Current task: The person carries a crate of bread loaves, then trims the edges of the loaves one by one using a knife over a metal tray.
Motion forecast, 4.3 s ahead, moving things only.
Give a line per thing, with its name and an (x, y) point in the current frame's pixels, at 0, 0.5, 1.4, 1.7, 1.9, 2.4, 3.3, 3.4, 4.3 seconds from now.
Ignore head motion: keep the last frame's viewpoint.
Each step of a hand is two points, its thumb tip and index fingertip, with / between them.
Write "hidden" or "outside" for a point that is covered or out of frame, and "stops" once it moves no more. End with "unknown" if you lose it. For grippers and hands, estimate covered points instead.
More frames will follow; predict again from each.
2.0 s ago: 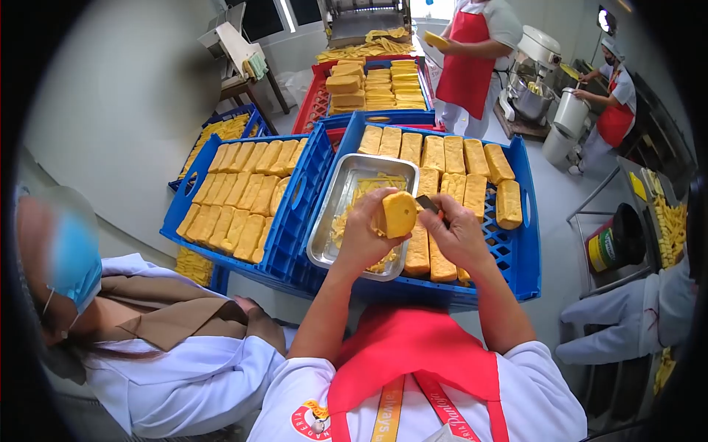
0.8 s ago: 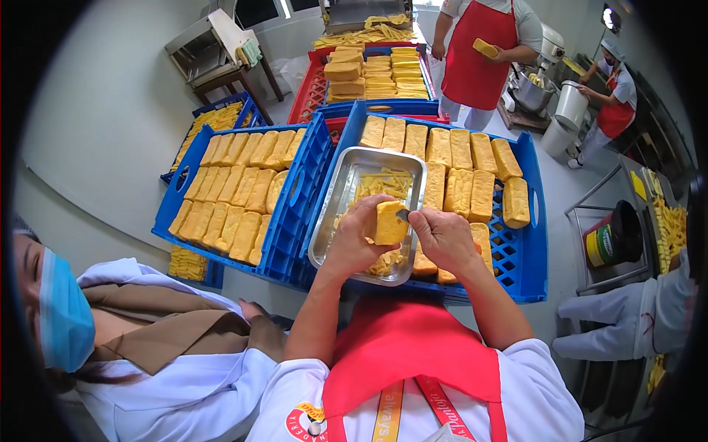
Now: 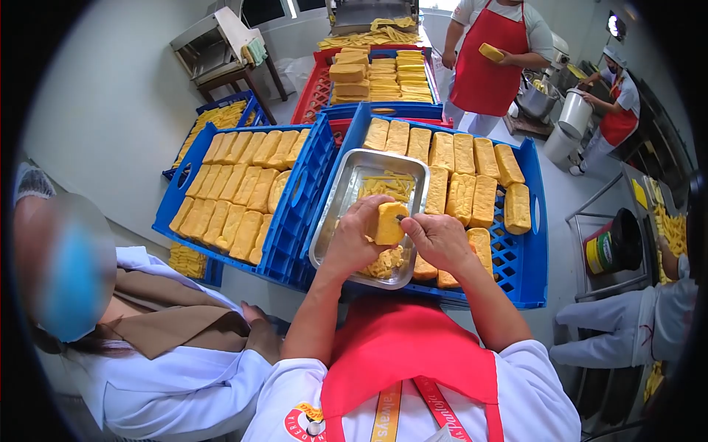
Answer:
knife with orange handle: (412, 222) (404, 222) (395, 217) (405, 230) (415, 214) (546, 268) (527, 279) (518, 277) (513, 258)
yellow bread loaf: (389, 223) (342, 201) (363, 214) (347, 202) (365, 198) (536, 255) (514, 268) (511, 264) (503, 261)
yellow bread loaf: (376, 135) (376, 135) (376, 135) (376, 135) (376, 135) (376, 135) (377, 132) (378, 132) (391, 175)
yellow bread loaf: (397, 137) (397, 137) (397, 137) (397, 137) (397, 137) (397, 137) (397, 137) (398, 137) (409, 191)
left hand: (396, 243)/(390, 200) (341, 187)/(343, 178) (359, 186)/(367, 188) (346, 180)/(330, 181) (374, 184)/(340, 170) (390, 125)/(385, 115) (405, 149)/(368, 122) (406, 150)/(372, 124) (397, 220)/(382, 160)
right hand: (403, 222)/(415, 233) (403, 224)/(417, 233) (382, 221)/(406, 224) (385, 253)/(407, 232) (388, 237)/(409, 206) (539, 268)/(549, 263) (523, 286)/(533, 289) (511, 278)/(525, 282) (501, 262)/(513, 257)

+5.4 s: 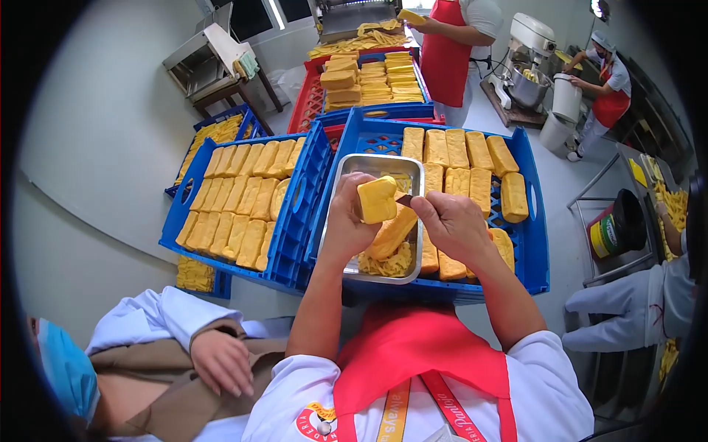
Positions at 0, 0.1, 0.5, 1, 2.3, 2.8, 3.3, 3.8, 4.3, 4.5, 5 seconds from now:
knife with orange handle: (412, 202) (405, 201) (394, 201) (395, 177) (377, 168) (366, 177) (381, 186) (421, 202) (435, 187) (418, 192) (380, 210)
yellow bread loaf: (377, 200) (376, 203) (372, 204) (336, 182) (347, 176) (346, 173) (353, 166) (370, 117) (374, 144) stops
yellow bread loaf: (392, 232) (392, 232) (392, 232) (392, 232) (392, 232) (392, 232) (392, 232) (392, 232) (392, 222) (381, 200) (359, 218)
left hand: (380, 210)/(376, 180) (380, 214)/(376, 186) (379, 212)/(372, 188) (325, 173)/(323, 163) (321, 170)/(342, 165) (323, 170)/(341, 163) (331, 157)/(350, 153) (383, 136)/(364, 98) (410, 222)/(379, 200) (387, 218)/(374, 183) (367, 239)/(355, 201)
right hand: (415, 200)/(431, 216) (406, 197)/(423, 211) (379, 210)/(404, 217) (382, 185)/(407, 188) (351, 204)/(384, 179) (346, 201)/(378, 185) (352, 206)/(377, 194) (401, 215)/(429, 208) (441, 185)/(442, 201) (426, 187)/(428, 206) (382, 205)/(395, 215)

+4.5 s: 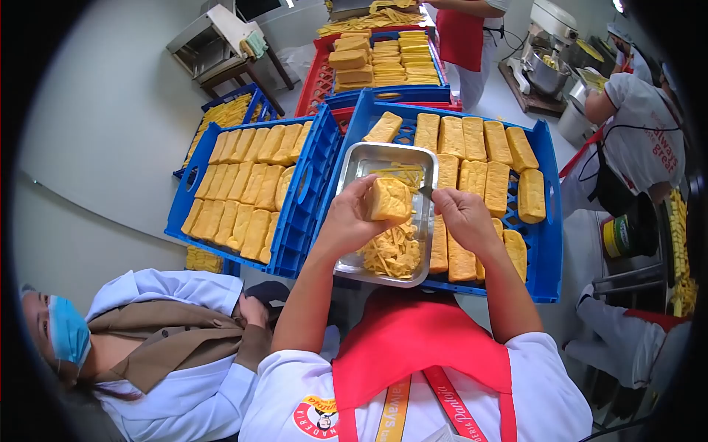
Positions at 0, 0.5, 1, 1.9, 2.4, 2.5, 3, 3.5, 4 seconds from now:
knife with orange handle: (429, 193) (387, 212) (396, 213) (393, 210) (395, 204) (395, 207) (406, 232) (459, 131) (425, 188)
yellow bread loaf: (388, 200) (363, 220) (346, 212) (353, 207) (342, 245) (345, 258) (332, 389) (367, 266) (322, 236)
left hand: (394, 220)/(382, 180) (372, 241)/(361, 200) (357, 226)/(352, 197) (357, 220)/(344, 190) (330, 239)/(338, 222) (340, 254)/(341, 233) (340, 405)/(303, 349) (387, 276)/(356, 226) (311, 228)/(317, 205)
right hand: (438, 189)/(439, 207) (388, 208)/(403, 217) (378, 210)/(395, 235) (375, 226)/(399, 227) (391, 223)/(415, 206) (390, 226)/(412, 208) (393, 247)/(405, 239) (463, 81)/(450, 60) (398, 144)/(398, 168)

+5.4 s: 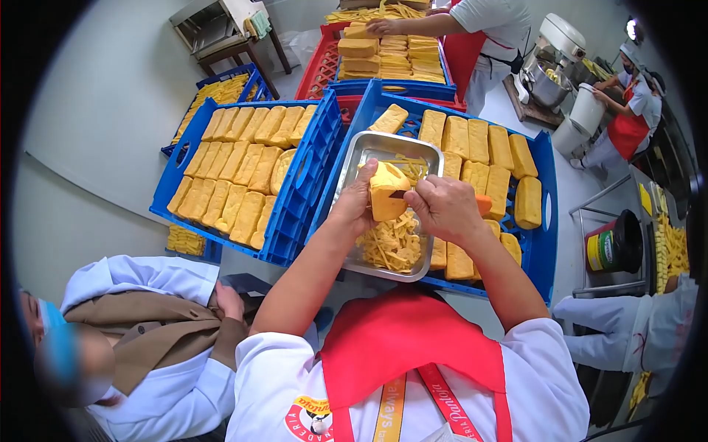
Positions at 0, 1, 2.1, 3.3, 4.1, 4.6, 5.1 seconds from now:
knife with orange handle: (412, 196) (481, 239) (495, 238) (406, 195) (402, 203) (413, 205) (383, 208)
yellow bread loaf: (388, 191) (408, 112) (406, 123) stops
yellow bread loaf: (431, 128) (431, 128) (436, 129) (379, 193) (355, 192) (364, 185) (368, 185)
left hand: (369, 157)/(392, 168) (416, 108)/(388, 88) (441, 135)/(427, 110) (380, 205)/(374, 176) (375, 206)/(371, 187) (378, 197)/(348, 172) (387, 197)/(353, 177)
right hand: (407, 195)/(427, 200) (468, 242)/(485, 245) (496, 241)/(500, 244) (409, 194)/(416, 212) (376, 222)/(407, 224) (384, 227)/(416, 225) (369, 219)/(397, 227)

